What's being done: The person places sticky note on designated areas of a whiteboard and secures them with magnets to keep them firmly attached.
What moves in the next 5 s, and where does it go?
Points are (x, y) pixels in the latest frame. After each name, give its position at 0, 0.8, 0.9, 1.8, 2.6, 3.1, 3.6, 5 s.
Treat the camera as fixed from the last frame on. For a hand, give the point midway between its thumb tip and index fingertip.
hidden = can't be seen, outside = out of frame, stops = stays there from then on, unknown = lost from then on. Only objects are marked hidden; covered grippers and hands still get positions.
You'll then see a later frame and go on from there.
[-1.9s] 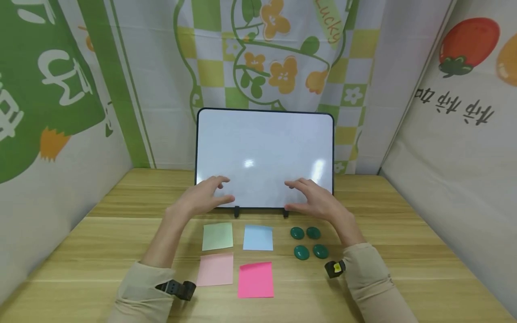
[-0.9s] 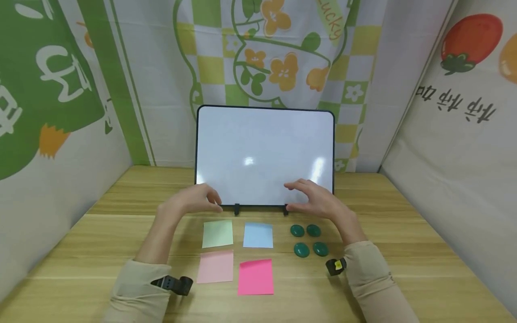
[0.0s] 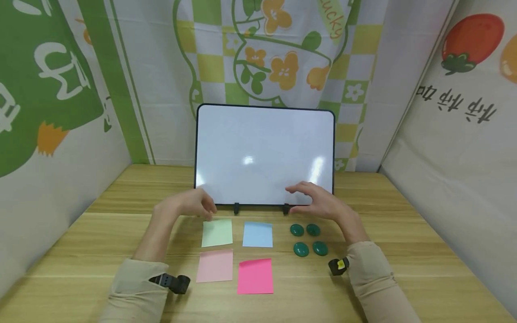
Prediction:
left hand: (208, 215) (203, 221) stops
right hand: (281, 200) (284, 206) (284, 207) (285, 212) (285, 215) (286, 217) (288, 223) (289, 227)

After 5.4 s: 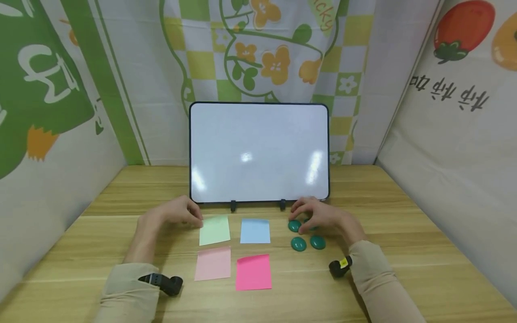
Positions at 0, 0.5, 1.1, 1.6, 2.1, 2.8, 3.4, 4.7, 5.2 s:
light green sticky note: (215, 231) (214, 230) (213, 230) (215, 226) (217, 222) (218, 214) (219, 207) (218, 196) (217, 194)
round green magnet: (295, 225) (295, 224) (294, 224) (294, 219) (292, 214) (291, 206) (288, 199) (273, 194) (272, 194)
left hand: (197, 223) (196, 222) (197, 221) (197, 219) (199, 214) (199, 206) (200, 200) (197, 191) (195, 189)
right hand: (286, 225) (286, 224) (286, 223) (285, 218) (284, 214) (284, 207) (280, 200) (265, 196) (265, 197)

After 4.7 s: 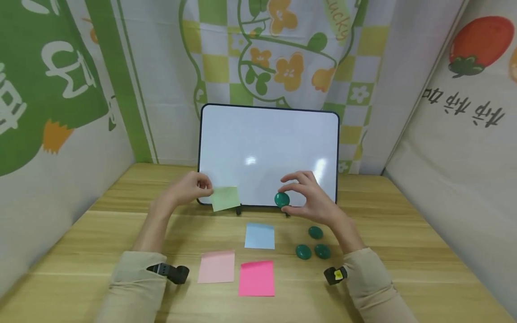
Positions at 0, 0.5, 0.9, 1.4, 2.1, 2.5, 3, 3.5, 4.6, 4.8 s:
light green sticky note: (225, 198) (224, 196) (225, 195) (224, 186) (224, 174) (224, 170) stops
round green magnet: (282, 199) (281, 199) (277, 197) (274, 190) (264, 184) (260, 180) (250, 170) (242, 164) (229, 160) (228, 160)
left hand: (205, 192) (204, 190) (205, 188) (205, 179) (206, 166) (206, 162) stops
right hand: (274, 201) (273, 202) (269, 198) (266, 192) (257, 184) (253, 181) (244, 171) (235, 164) (222, 160) (221, 160)

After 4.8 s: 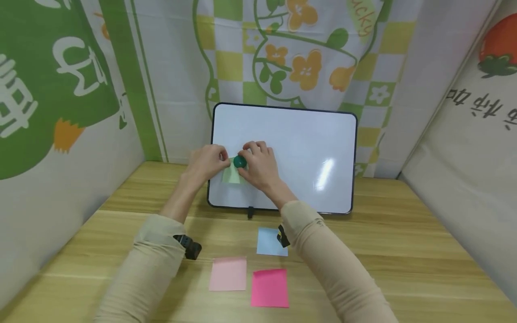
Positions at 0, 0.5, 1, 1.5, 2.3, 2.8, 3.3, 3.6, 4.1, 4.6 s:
left hand: (221, 162) (221, 162) (221, 161) (221, 161) (216, 160) (215, 164) (216, 168) (219, 170) (223, 173) (226, 176)
right hand: (233, 161) (230, 160) (231, 160) (231, 160) (234, 165) (240, 171) (245, 177) (248, 179) (256, 181) (270, 182)

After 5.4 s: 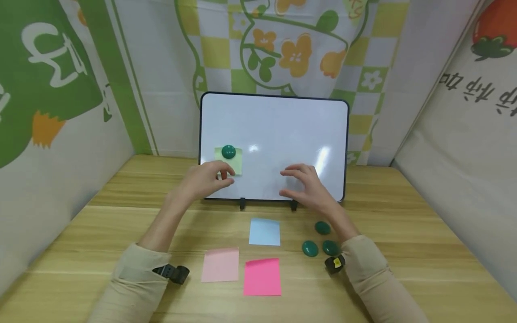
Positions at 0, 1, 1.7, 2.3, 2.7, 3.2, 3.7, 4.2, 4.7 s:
left hand: (228, 178) (241, 191) (245, 199) (249, 204) (250, 204) (249, 208) (249, 212) stops
right hand: (274, 182) (298, 191) (308, 204) (315, 216) (314, 219) stops

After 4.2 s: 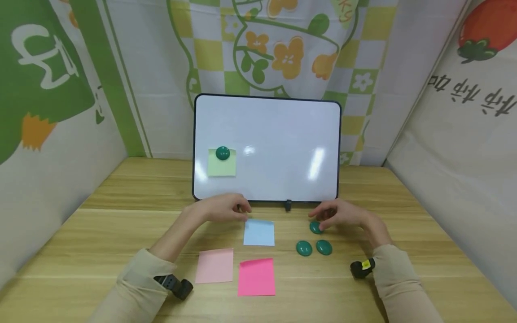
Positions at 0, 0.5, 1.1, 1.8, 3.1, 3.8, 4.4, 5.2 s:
light blue sticky note: (259, 232) (259, 232) (259, 232) (259, 233) (254, 231) (257, 222) (257, 215) (258, 200)
round green magnet: (316, 227) (316, 227) (316, 227) (316, 227) (315, 224) (312, 214) (310, 202) (296, 189)
left hand: (243, 215) (241, 215) (242, 217) (240, 220) (239, 215) (239, 207) (238, 201) (238, 187)
right hand: (307, 220) (306, 221) (306, 224) (305, 226) (304, 222) (303, 214) (300, 204) (286, 191)

